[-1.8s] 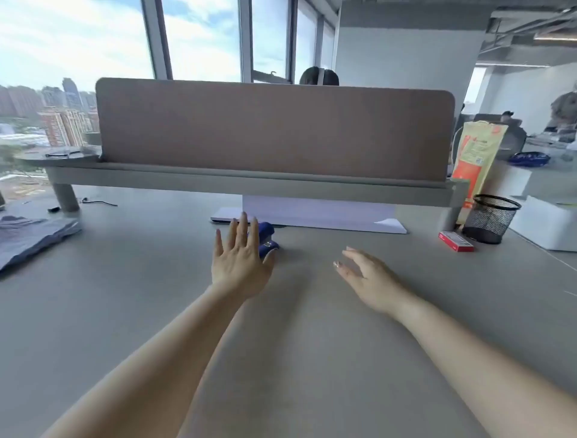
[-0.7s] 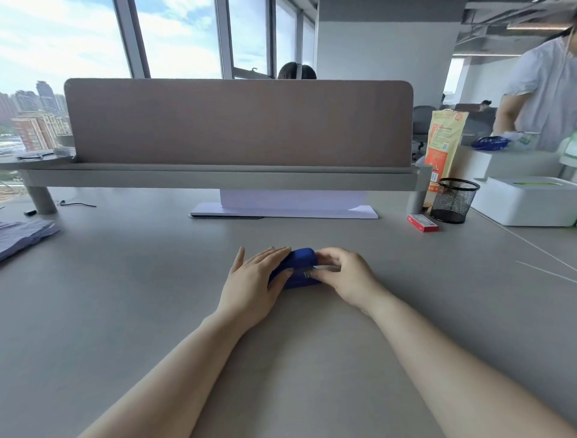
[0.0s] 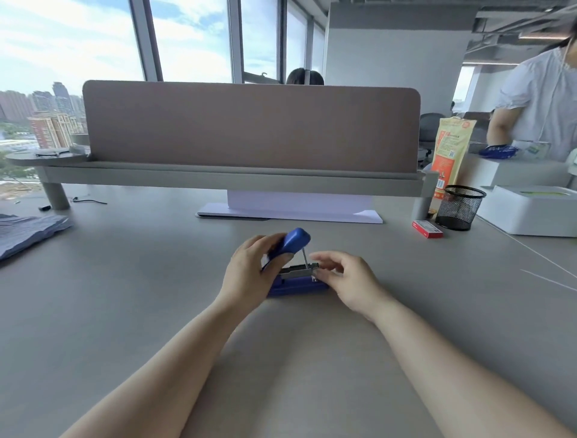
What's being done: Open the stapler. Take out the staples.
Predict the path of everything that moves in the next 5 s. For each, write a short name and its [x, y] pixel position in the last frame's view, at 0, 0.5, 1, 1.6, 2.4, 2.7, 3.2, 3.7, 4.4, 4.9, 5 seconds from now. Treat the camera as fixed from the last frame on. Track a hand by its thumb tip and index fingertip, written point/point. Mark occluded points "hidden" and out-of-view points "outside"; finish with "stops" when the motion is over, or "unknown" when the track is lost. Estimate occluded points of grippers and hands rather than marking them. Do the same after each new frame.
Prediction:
red and white staple box: [427, 228] [427, 228] [427, 228] [427, 228] [426, 227] [439, 247] [469, 294] [466, 293] [464, 300] [471, 304] [475, 304]
left hand: [287, 251]/[288, 234] [249, 253]/[237, 231] [246, 267]/[224, 259] [383, 295]/[376, 261] [429, 281]/[405, 251] [419, 259]/[400, 249] [452, 312]/[425, 272] [450, 293]/[431, 260] [457, 300]/[434, 260] [458, 304]/[451, 275] [457, 304]/[450, 276]
right hand: [313, 268]/[308, 256] [334, 263]/[328, 257] [338, 263]/[333, 254] [427, 271]/[423, 262] [416, 239]/[426, 223] [436, 260]/[434, 244] [464, 317]/[462, 298] [463, 308]/[476, 284] [466, 315]/[472, 283] [486, 321]/[488, 296] [498, 322]/[496, 295]

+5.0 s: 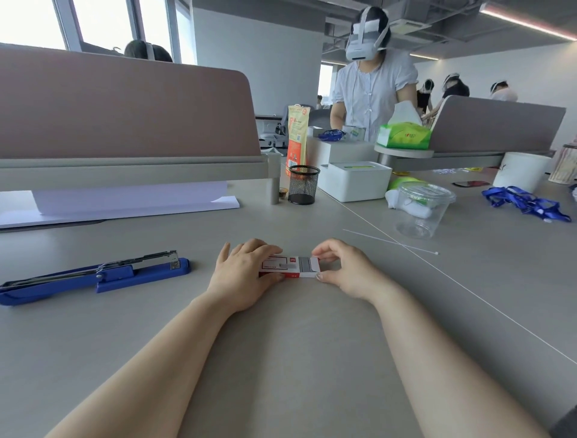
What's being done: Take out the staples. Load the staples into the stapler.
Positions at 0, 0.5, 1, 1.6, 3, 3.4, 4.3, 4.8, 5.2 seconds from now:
red and white staple box: [288, 266] [286, 265] [286, 265] [286, 265] [266, 270] stops
strip of silver staples: hidden hidden [310, 262] [320, 253] [252, 255] [153, 245] [148, 251] [142, 259] [140, 264]
left hand: [284, 269]/[280, 246] [282, 274]/[280, 249] [282, 274]/[280, 250] [280, 267]/[274, 247] [204, 275]/[193, 239] [116, 278]/[99, 244] [104, 274]/[107, 263] stops
right hand: [317, 276]/[313, 254] [314, 260]/[308, 257] [311, 265]/[307, 255] [324, 249]/[320, 245] [259, 248]/[253, 243] [166, 241]/[159, 237] [154, 240]/[157, 242] [147, 248]/[149, 249] [145, 253]/[148, 255]

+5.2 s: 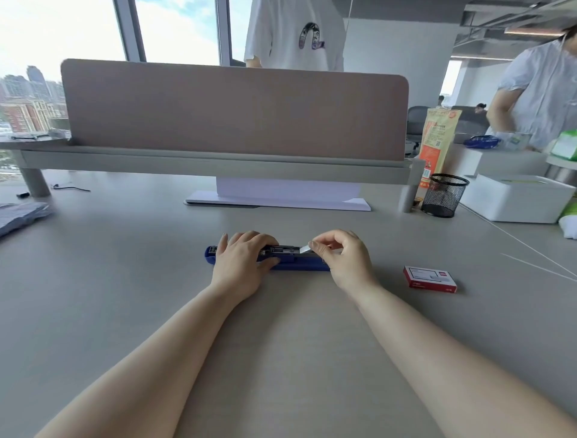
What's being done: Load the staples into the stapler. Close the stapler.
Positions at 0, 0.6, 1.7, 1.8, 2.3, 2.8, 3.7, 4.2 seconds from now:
blue stapler: [281, 258] [278, 257] [292, 258] [301, 257] [320, 253] [321, 255] [327, 253] [329, 220]
red and white staple box: [430, 279] [430, 279] [430, 279] [430, 279] [430, 279] [430, 279] [427, 280] [377, 229]
left hand: [277, 253]/[276, 243] [273, 251]/[269, 234] [273, 232]/[241, 176] [292, 240]/[266, 188] [312, 267]/[308, 231] [314, 270]/[310, 234] [330, 273]/[311, 235] [330, 235]/[315, 209]
right hand: [311, 240]/[312, 242] [314, 243]/[319, 238] [336, 249]/[350, 228] [353, 240]/[355, 229] [348, 240]/[338, 226] [354, 256]/[335, 233] [414, 286]/[419, 272] [368, 241]/[375, 227]

